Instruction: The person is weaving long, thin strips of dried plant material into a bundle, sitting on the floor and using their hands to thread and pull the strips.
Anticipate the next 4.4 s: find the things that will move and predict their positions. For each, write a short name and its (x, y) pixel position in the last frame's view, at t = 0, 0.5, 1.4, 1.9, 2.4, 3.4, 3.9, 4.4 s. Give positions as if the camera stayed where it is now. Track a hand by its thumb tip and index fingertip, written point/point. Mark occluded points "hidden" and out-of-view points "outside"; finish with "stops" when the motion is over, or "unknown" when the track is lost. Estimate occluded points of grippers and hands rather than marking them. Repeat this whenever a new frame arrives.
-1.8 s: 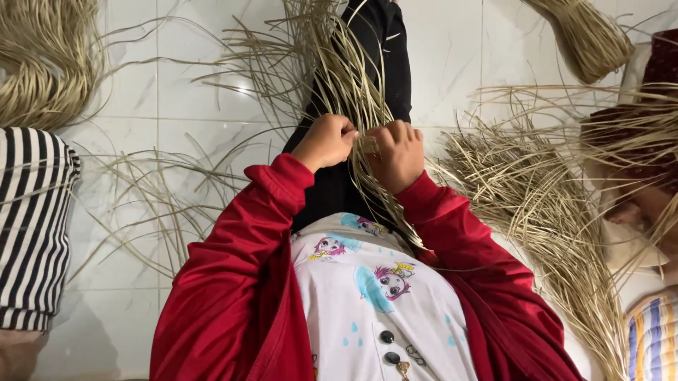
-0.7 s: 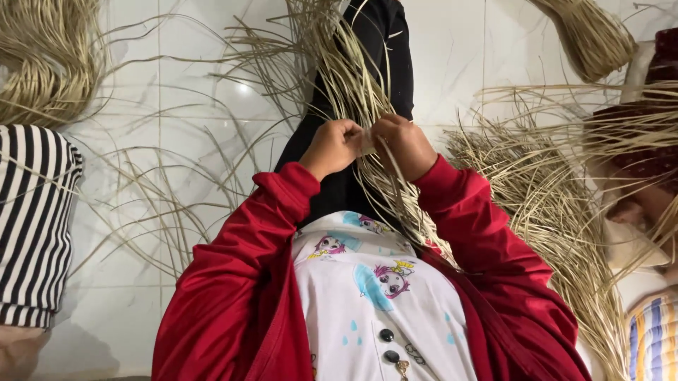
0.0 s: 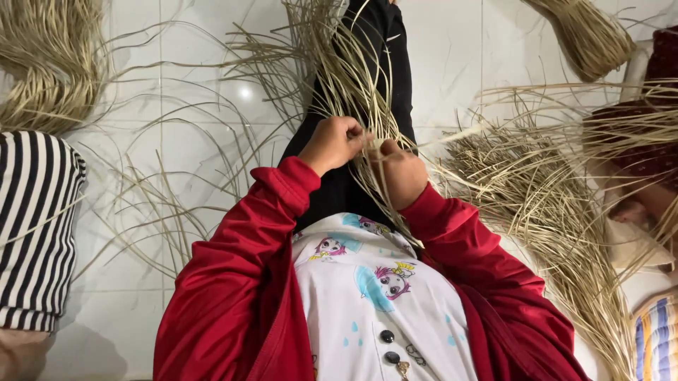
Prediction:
single long dried strip: hidden hidden hidden hidden (395, 143) (332, 102) (375, 128) (332, 83)
left hand: (365, 138)/(361, 141) (348, 91)/(340, 108) (220, 65)/(222, 80) (173, 83)/(178, 95) (393, 138)/(380, 137) (158, 130)/(166, 154) (385, 123)/(355, 147) (21, 103)/(51, 134)
right hand: (378, 160)/(377, 162) (383, 238)/(387, 237) (485, 154)/(481, 151) (472, 157)/(470, 154) (396, 142)/(398, 141) (466, 88)/(464, 85) (380, 128)/(378, 132) (484, 108)/(479, 110)

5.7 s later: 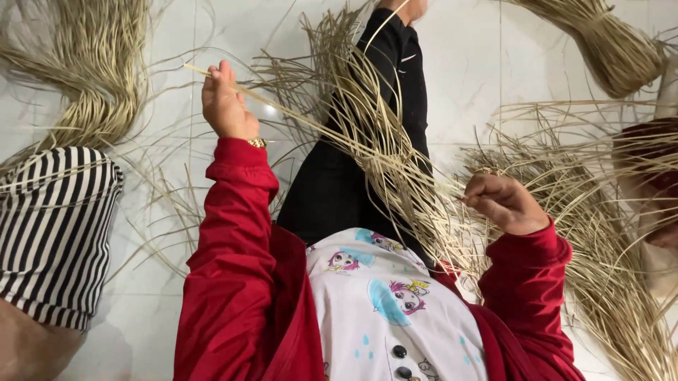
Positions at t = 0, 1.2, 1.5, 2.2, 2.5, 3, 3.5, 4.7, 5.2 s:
single long dried strip: (323, 131) (277, 167) (315, 200) hidden hidden hidden hidden hidden hidden
left hand: (212, 72)/(217, 66) (32, 189)/(43, 190) (75, 237)/(79, 227) (248, 195)/(231, 180) (238, 192)/(223, 178) (255, 191)/(245, 176) (330, 215)/(310, 163) (335, 208)/(314, 160) (334, 208)/(314, 161)
right hand: (475, 206)/(472, 208) (504, 183)/(498, 164) (569, 169)/(569, 160) (466, 158)/(463, 157) (470, 155)/(467, 156) (507, 145)/(507, 143) (572, 65)/(596, 28) (473, 150)/(479, 165) (473, 165)/(477, 159)

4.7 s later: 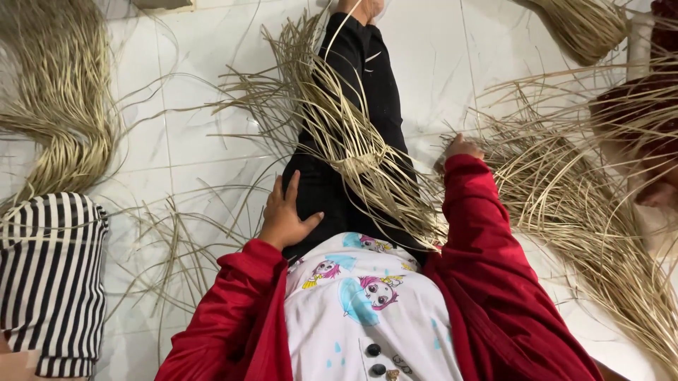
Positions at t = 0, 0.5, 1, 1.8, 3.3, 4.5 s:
right hand: (459, 137)/(467, 151) (461, 152)/(464, 145) (462, 148)/(465, 141) (463, 148)/(463, 141) (462, 157)/(465, 144) (448, 105)/(455, 104)

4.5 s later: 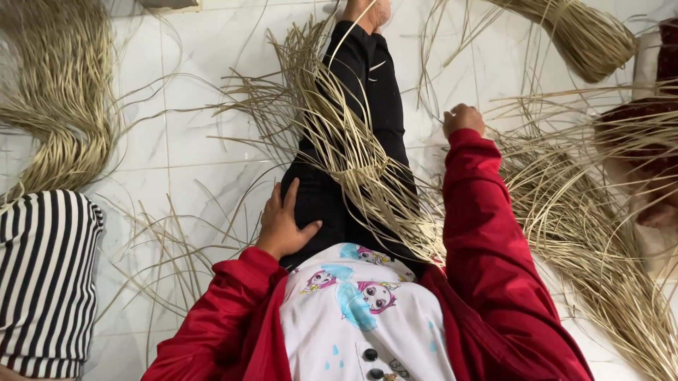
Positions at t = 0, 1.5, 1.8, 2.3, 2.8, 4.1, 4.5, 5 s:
single long dried strip: (434, 95) (369, 116) (377, 127) (369, 170) (316, 114) (337, 117) (316, 151) (311, 144)
left hand: (320, 224)/(296, 179) (355, 181)/(351, 181) (349, 179)/(342, 185) (368, 208)/(353, 217) (276, 147)/(270, 119) (349, 130)/(359, 119) (209, 100)/(199, 98) (183, 100)/(185, 94)
right hand: (449, 116)/(455, 115) (359, 192)/(364, 180) (365, 178)/(352, 171) (392, 95)/(389, 96) (375, 103)/(366, 101) (352, 131)/(344, 134) (424, 187)/(412, 195) (474, 199)/(469, 194)

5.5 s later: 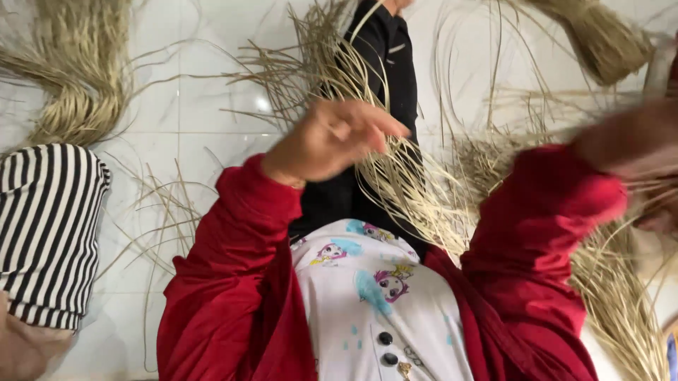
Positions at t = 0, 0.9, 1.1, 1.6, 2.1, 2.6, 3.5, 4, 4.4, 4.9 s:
single long dried strip: (466, 138) (370, 146) (359, 144) (362, 175) (350, 209) hidden hidden hidden hidden hidden
left hand: (379, 145)/(391, 136) (361, 151)/(362, 146) (362, 154)/(360, 152) (361, 153)/(363, 154) (355, 144)/(355, 145) (360, 142)/(361, 146) (358, 148)/(359, 150) (361, 146)/(361, 149) (363, 144)/(364, 148) (368, 149)/(373, 149)
right hand: outside/(667, 44) (381, 143)/(386, 149) (367, 149)/(365, 148) (372, 167)/(367, 165) (380, 153)/(385, 153) (371, 171)/(365, 164) (366, 156)/(368, 137) (362, 153)/(367, 151) (369, 144)/(370, 149) (376, 146)/(370, 134)

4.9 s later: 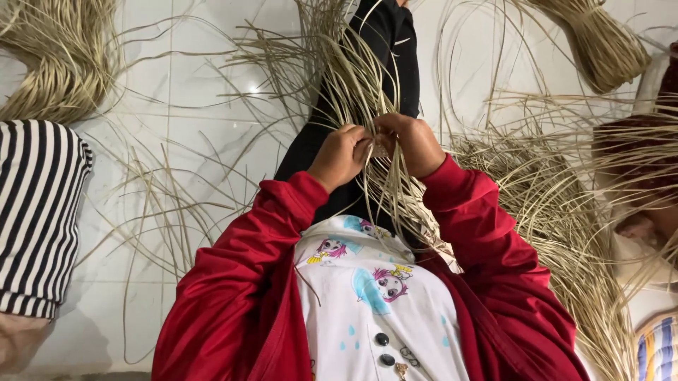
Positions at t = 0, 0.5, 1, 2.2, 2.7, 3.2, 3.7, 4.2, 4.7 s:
left hand: (368, 142)/(373, 142) (370, 142)/(374, 144) (367, 143)/(368, 144) (372, 146)/(368, 146) (367, 148)/(369, 146) (374, 151)/(375, 148) (375, 153)/(378, 151) (376, 150)/(371, 150) (373, 158)/(374, 150)
right hand: (376, 139)/(371, 127) (385, 139)/(384, 139) (379, 151)/(373, 152) (375, 148)/(378, 142) (373, 154)/(374, 152) (380, 148)/(383, 142) (384, 145)/(382, 142) (388, 155)/(385, 156) (393, 162)/(389, 159)

